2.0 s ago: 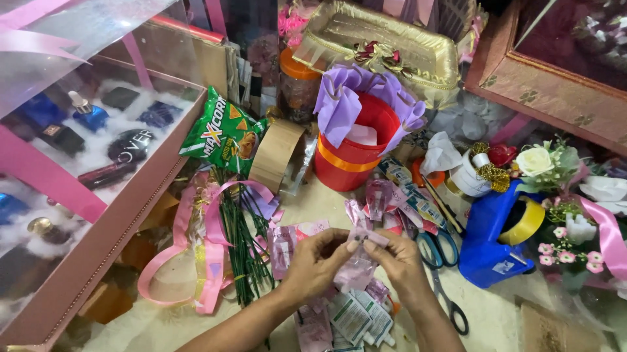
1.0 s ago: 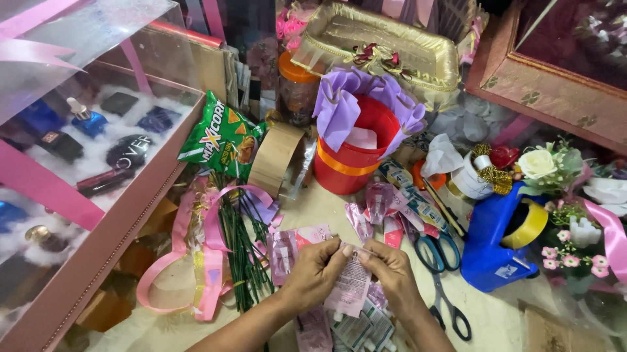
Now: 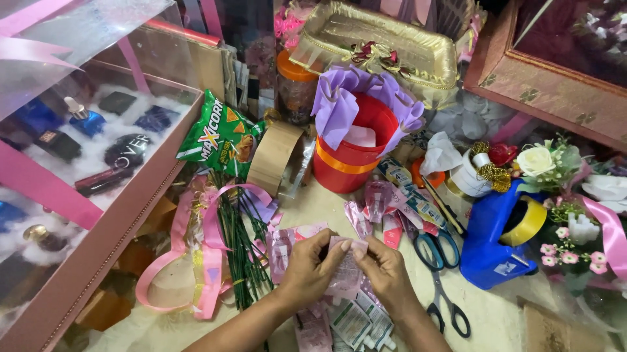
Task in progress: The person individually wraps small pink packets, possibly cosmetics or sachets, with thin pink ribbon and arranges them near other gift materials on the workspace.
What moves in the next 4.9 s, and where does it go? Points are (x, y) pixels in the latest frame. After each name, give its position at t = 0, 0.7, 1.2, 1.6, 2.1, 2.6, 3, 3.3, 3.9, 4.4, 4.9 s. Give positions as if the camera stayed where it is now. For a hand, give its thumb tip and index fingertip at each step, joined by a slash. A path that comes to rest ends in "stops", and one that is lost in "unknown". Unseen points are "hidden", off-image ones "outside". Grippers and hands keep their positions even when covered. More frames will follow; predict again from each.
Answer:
pink sachet: (346, 269) (354, 274) (357, 275) (355, 277) (358, 277) (355, 272) (358, 272) (360, 271) (356, 273) (359, 275) (356, 280)
left hand: (347, 245)/(342, 260) (359, 258)/(361, 263) (348, 256)/(368, 252) (354, 253)/(338, 276) (361, 259)/(365, 262) (356, 254)/(357, 259) (359, 252)/(346, 270) (358, 258)/(361, 255) (357, 250)/(354, 267) (360, 253)/(361, 261) (362, 264)/(360, 263)
right hand: (354, 251)/(340, 250) (367, 253)/(356, 246) (377, 259)/(364, 255) (371, 260)/(363, 257) (376, 259)/(363, 253) (368, 249)/(366, 249) (374, 244)/(373, 253) (376, 242)/(377, 248) (375, 244)/(375, 249) (376, 245)/(375, 253) (364, 253)/(362, 266)

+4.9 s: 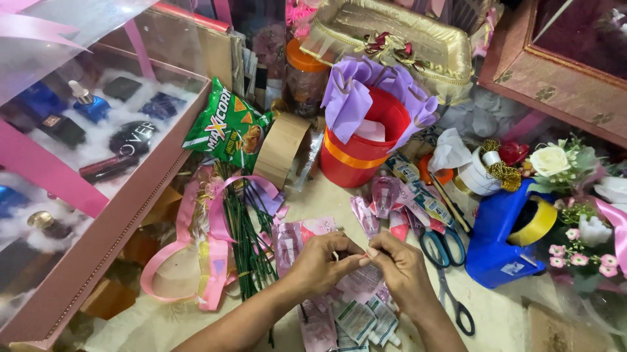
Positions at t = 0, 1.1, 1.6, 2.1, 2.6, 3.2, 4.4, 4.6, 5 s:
pink sachet: (361, 277) (356, 263) (353, 262) (355, 260) (357, 260) (354, 264) (350, 269) (355, 261) (350, 267)
left hand: (367, 261)/(365, 260) (351, 238)/(350, 247) (353, 233)/(350, 243) (355, 234)/(355, 244) (353, 232)/(354, 239) (355, 237)/(358, 243) (356, 243)/(357, 249) (360, 241)/(364, 239) (357, 245)/(356, 248)
right hand: (369, 250)/(367, 263) (370, 248)/(366, 230) (371, 248)/(358, 230) (374, 247)/(362, 229) (369, 249)/(358, 233) (366, 253)/(360, 261) (359, 253)/(367, 266) (366, 246)/(368, 257) (362, 251)/(356, 259)

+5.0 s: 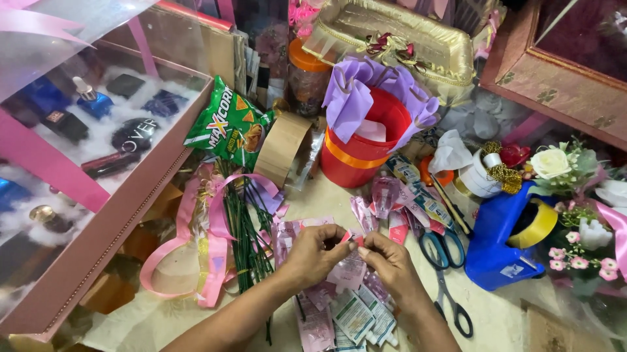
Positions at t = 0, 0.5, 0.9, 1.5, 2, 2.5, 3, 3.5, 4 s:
pink sachet: (349, 266) (350, 269) (354, 265) (355, 266) (356, 270) (362, 267) (361, 265) (365, 268) (354, 269)
left hand: (357, 244)/(355, 248) (356, 253)/(357, 256) (357, 239)/(355, 258) (360, 246)/(358, 252) (360, 249)/(357, 256) (361, 246)/(365, 256) (358, 250)/(357, 257) (367, 249)/(362, 254) (361, 252)/(357, 252)
right hand: (361, 251)/(356, 258) (363, 248)/(361, 259) (373, 239)/(369, 250) (371, 240)/(369, 251) (365, 246)/(368, 256) (376, 241)/(375, 254) (373, 238)/(371, 251) (375, 240)/(367, 250) (362, 245)/(358, 255)

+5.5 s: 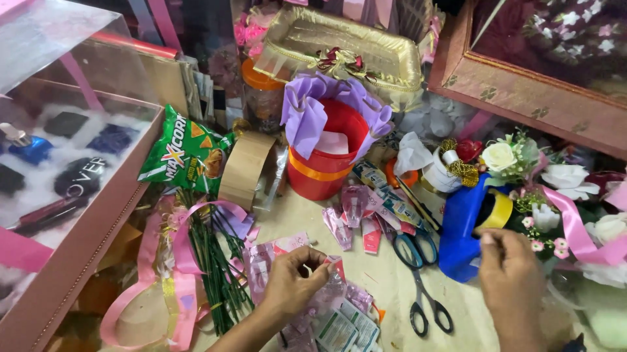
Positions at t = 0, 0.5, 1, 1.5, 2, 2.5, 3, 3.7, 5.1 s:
piece of clear tape: hidden hidden hidden hidden (494, 252) (491, 253) (490, 254) (485, 258) (354, 294)
left hand: (328, 267)/(328, 270) (327, 269)/(326, 273) (327, 269)/(326, 272) (330, 272)/(328, 276) (332, 270)/(330, 276) (330, 271)/(329, 275) (329, 270)/(328, 274) (333, 268)/(331, 273) (334, 284)/(335, 287)
right hand: (486, 238)/(478, 233) (490, 237)/(491, 244) (499, 240)/(500, 243) (499, 249)/(497, 249) (487, 260)/(486, 268) (485, 258)/(485, 273) (487, 258)/(489, 276) (485, 264)/(485, 279) (353, 287)/(376, 297)

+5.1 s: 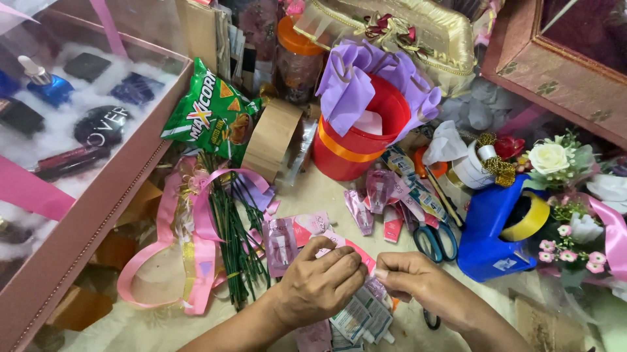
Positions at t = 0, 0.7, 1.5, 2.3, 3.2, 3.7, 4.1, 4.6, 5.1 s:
pink sachet: (355, 253) (352, 252) (357, 255) (341, 256) (340, 254) (339, 257) (335, 255) (344, 263) (354, 252)
piece of clear tape: (373, 279) (371, 272) (367, 255) (349, 245) hidden hidden hidden hidden hidden
left hand: (364, 267)/(362, 270) (362, 265)/(358, 270) (362, 258)/(361, 253) (344, 237)/(346, 235) (346, 236)/(350, 229) (345, 235)/(348, 231) (342, 226)/(341, 227) (352, 234)/(351, 234) (355, 235)/(355, 240)
right hand: (373, 271)/(397, 284) (373, 268)/(397, 279) (367, 258)/(388, 272) (352, 254)/(356, 264) (347, 244)/(349, 254) (347, 244)/(347, 251) (340, 239)/(356, 251) (350, 245)/(358, 261) (360, 233)/(354, 252)

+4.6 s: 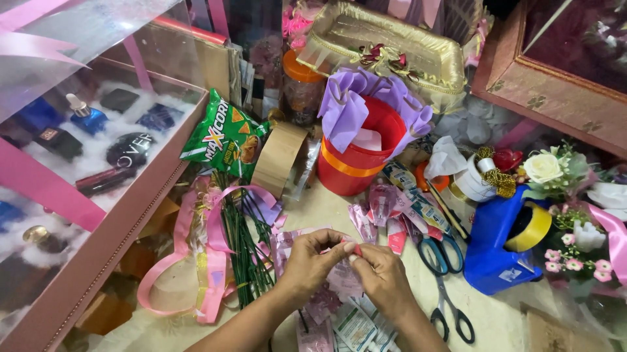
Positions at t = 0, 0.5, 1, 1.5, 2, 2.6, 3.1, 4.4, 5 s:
pink sachet: (346, 272) (355, 261) (352, 264) (358, 252) (354, 254) (417, 201) stops
pink sachet: (315, 232) (315, 232) (315, 232) (315, 232) (315, 232) (315, 232) (326, 238) (349, 262) (351, 277)
left hand: (354, 245)/(354, 246) (356, 245)/(358, 251) (356, 249)/(351, 258) (349, 241)/(352, 244) (349, 240)/(346, 246) (317, 212)/(320, 203) (311, 239)/(326, 213) (346, 243)/(351, 251) (350, 248)/(337, 267)
right hand: (353, 257)/(362, 273) (363, 246)/(358, 264) (358, 253)/(343, 248) (364, 248)/(351, 246) (364, 246)/(352, 256) (402, 230)/(407, 206) (354, 253)/(349, 232) (374, 244)/(367, 251) (359, 254)/(346, 255)

